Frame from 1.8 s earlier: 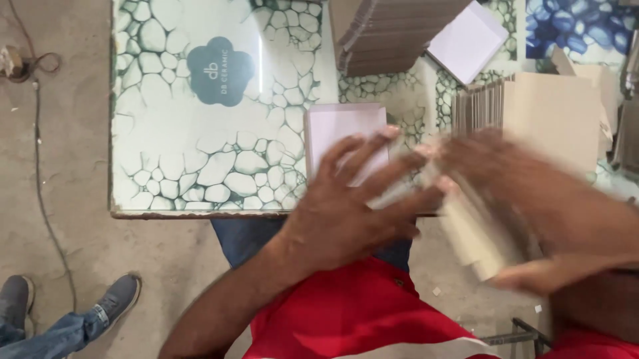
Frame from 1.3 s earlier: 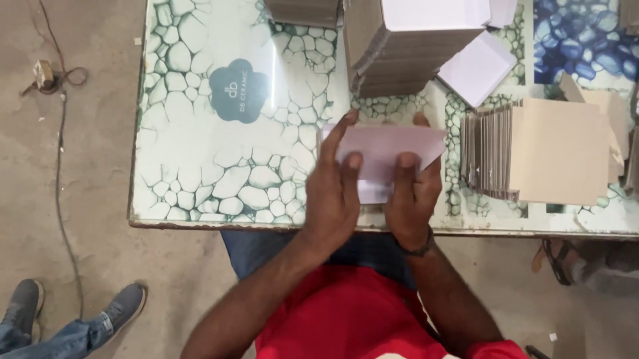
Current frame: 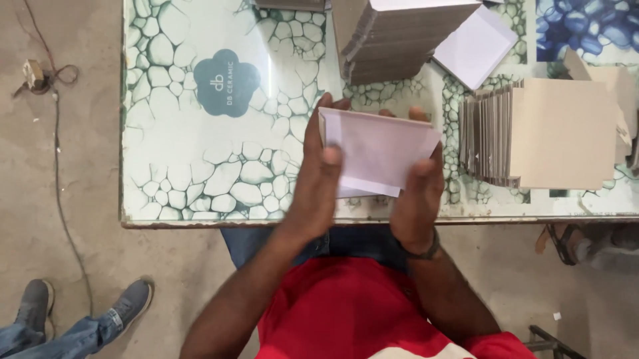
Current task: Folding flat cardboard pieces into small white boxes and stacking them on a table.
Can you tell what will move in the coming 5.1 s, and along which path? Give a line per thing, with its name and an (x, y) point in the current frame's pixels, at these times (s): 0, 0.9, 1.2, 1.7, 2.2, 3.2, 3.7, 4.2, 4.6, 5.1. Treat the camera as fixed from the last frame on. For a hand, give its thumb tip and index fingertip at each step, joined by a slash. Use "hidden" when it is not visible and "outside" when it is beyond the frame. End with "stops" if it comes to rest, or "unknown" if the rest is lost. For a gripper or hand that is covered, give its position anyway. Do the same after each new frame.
white and tan cardboard box blank: (377, 152) (362, 143) (354, 152) (359, 149) (359, 149) (359, 149) (359, 149) hidden hidden hidden
white and tan cardboard box blank: (565, 134) (565, 134) (565, 134) (552, 126) (552, 160) (373, 155) (378, 182) (385, 148) (375, 139) (375, 137)
left hand: (333, 143)/(329, 100) (333, 142)/(315, 105) (328, 147)/(305, 103) (322, 154)/(314, 129) (384, 196)/(377, 150) (328, 151)/(345, 131) (345, 175)/(361, 139) (325, 150)/(338, 108) (336, 134)/(327, 98) (334, 131)/(325, 113)
right hand: (415, 151)/(417, 109) (396, 138)/(406, 103) (385, 153)/(399, 116) (534, 171)/(562, 65) (525, 234)/(527, 96) (405, 157)/(393, 131) (424, 141)/(429, 134) (449, 149)/(425, 100) (410, 134)/(425, 94) (417, 126)/(429, 117)

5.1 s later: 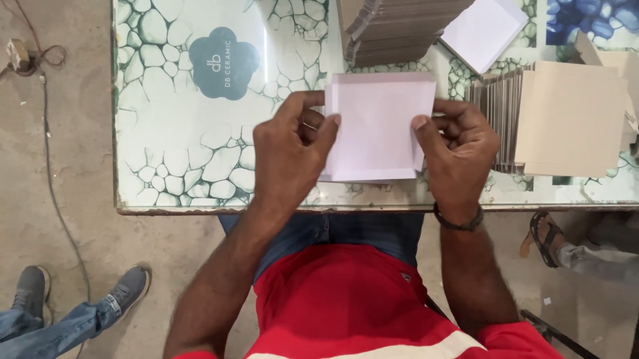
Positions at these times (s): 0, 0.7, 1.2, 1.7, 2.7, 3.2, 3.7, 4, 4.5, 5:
white and tan cardboard box blank: (379, 127) (364, 135) (364, 135) (364, 135) (364, 135) (364, 135) (364, 135) (364, 135) (364, 135) hidden
white and tan cardboard box blank: (572, 120) (588, 111) (580, 124) (637, 120) (368, 148) (398, 169) (387, 178) (388, 167) (394, 153) (403, 143)
white and tan cardboard box blank: hidden hidden hidden hidden (593, 127) (575, 128) stops
left hand: (337, 120)/(327, 101) (326, 128)/(303, 93) (322, 129)/(309, 103) (393, 195)/(369, 112) (339, 189)/(351, 163) (355, 180)/(364, 150) (364, 169)/(313, 109) (349, 160)/(332, 110) (334, 145)/(358, 131) (359, 139)/(360, 104)
right hand: (423, 116)/(436, 106) (548, 150)/(554, 157) (547, 168)/(589, 74) (587, 206)/(605, 151) (608, 129)/(624, 99) (456, 182)/(481, 114) (427, 171)/(413, 168) (424, 169)/(429, 116) (432, 151)/(435, 121) (412, 145)/(418, 113)

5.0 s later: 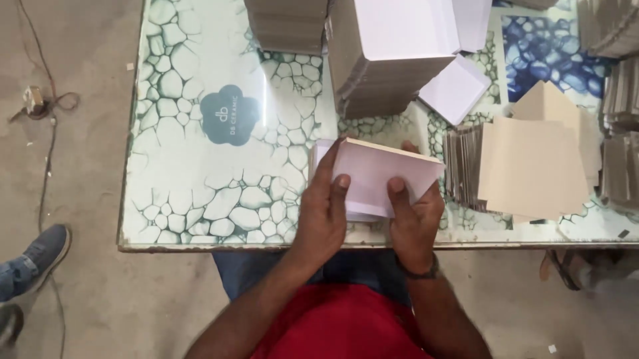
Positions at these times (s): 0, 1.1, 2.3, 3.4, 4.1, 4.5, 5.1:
white and tan cardboard box blank: (382, 179) (356, 183) (354, 167) (354, 167) (354, 167) (354, 167) hidden
white and tan cardboard box blank: (533, 168) (533, 168) (484, 207) (368, 199) (378, 203) (359, 223) (352, 171)
left hand: (347, 178)/(347, 149) (323, 175)/(318, 144) (391, 234)/(393, 191) (339, 198)/(342, 186) (339, 206)/(335, 164) (330, 214)/(328, 191) (324, 161)/(307, 127)
right hand: (393, 183)/(397, 156) (382, 182)/(399, 146) (487, 282)/(464, 163) (401, 209)/(390, 204) (410, 201)/(405, 163) (382, 222)/(387, 192) (375, 172)/(397, 139)

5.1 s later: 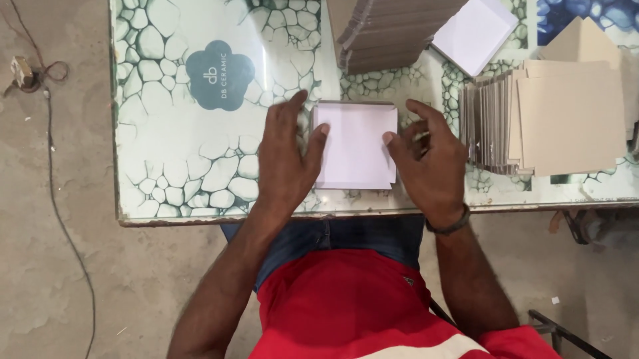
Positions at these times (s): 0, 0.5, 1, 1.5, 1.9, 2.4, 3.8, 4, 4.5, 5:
white and tan cardboard box blank: (571, 118) (571, 118) (559, 118) (396, 177) (366, 184) (377, 184) (383, 182) (377, 167) (354, 154) (356, 144)
left hand: (326, 131)/(305, 93) (334, 135)/(318, 100) (334, 158)/(313, 120) (362, 196)/(366, 173) (334, 169)/(338, 131) (351, 181)/(362, 159) (342, 183)/(352, 167) (344, 158)/(343, 142) (328, 148)/(310, 105) (340, 161)/(335, 132)
right hand: (382, 141)/(408, 103) (416, 145)/(442, 108) (515, 134)/(616, 63) (390, 224)/(397, 198) (396, 178)/(401, 143) (420, 172)/(410, 149) (418, 176)/(402, 157) (411, 159)/(406, 118) (386, 148)/(399, 112) (417, 156)/(426, 136)

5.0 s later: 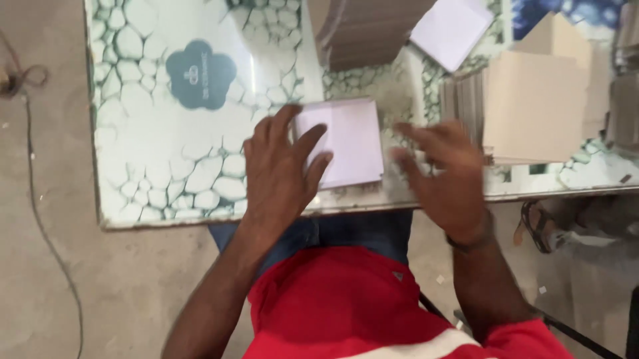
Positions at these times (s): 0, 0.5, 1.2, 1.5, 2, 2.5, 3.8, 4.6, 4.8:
white and tan cardboard box blank: (536, 108) (528, 108) (358, 176) (357, 169) (360, 173) (356, 167) (336, 147) (330, 123) (330, 123)
white and tan cardboard box blank: hidden hidden (530, 118) (530, 118) (530, 118) (530, 118) (530, 118) (569, 100) (390, 188)
left hand: (326, 158)/(319, 129) (328, 170)/(321, 144) (330, 162)/(331, 137) (298, 169)/(333, 130) (313, 169)/(334, 145) (306, 175)/(321, 119) (332, 163)/(327, 134) (326, 174)/(313, 142) (356, 178)/(342, 131)
right hand: (402, 151)/(410, 130) (484, 113)/(564, 58) (407, 180)/(385, 154) (423, 172)/(392, 125) (415, 146)/(419, 131) (408, 161)/(406, 104) (363, 164)/(365, 144) (518, 125)/(616, 59) (467, 190)/(431, 130)

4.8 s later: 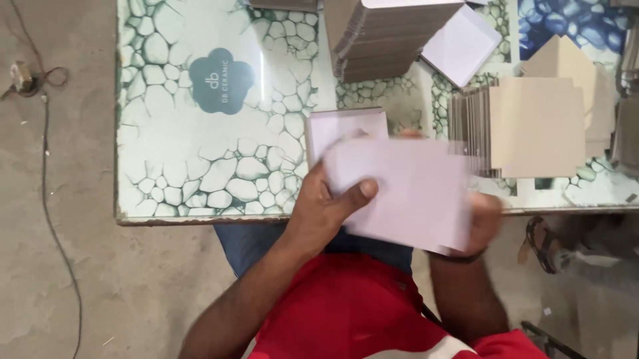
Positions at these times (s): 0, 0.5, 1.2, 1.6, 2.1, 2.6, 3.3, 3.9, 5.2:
white and tan cardboard box blank: (399, 192) (368, 171) (381, 183) (378, 173) (361, 131) (349, 151) (340, 118) stops
white and tan cardboard box blank: (537, 128) (537, 128) (537, 128) (537, 128) (537, 128) (537, 128) (522, 126) (379, 181) (376, 163)
left hand: (367, 182)/(353, 138) (310, 170)/(346, 144) (350, 177)/(362, 158) (317, 174)/(345, 143) (327, 139)/(314, 101) (328, 152)/(318, 119) (326, 164)/(322, 151) (349, 159)/(355, 144) (346, 159)/(349, 131)
right hand: (474, 196)/(439, 140) (431, 171)/(396, 132) (406, 165)/(414, 131) (440, 168)/(419, 118) (406, 128)/(420, 95) (376, 158)/(392, 129) (485, 129)/(557, 82) (433, 193)/(414, 163) (394, 164)/(403, 132)

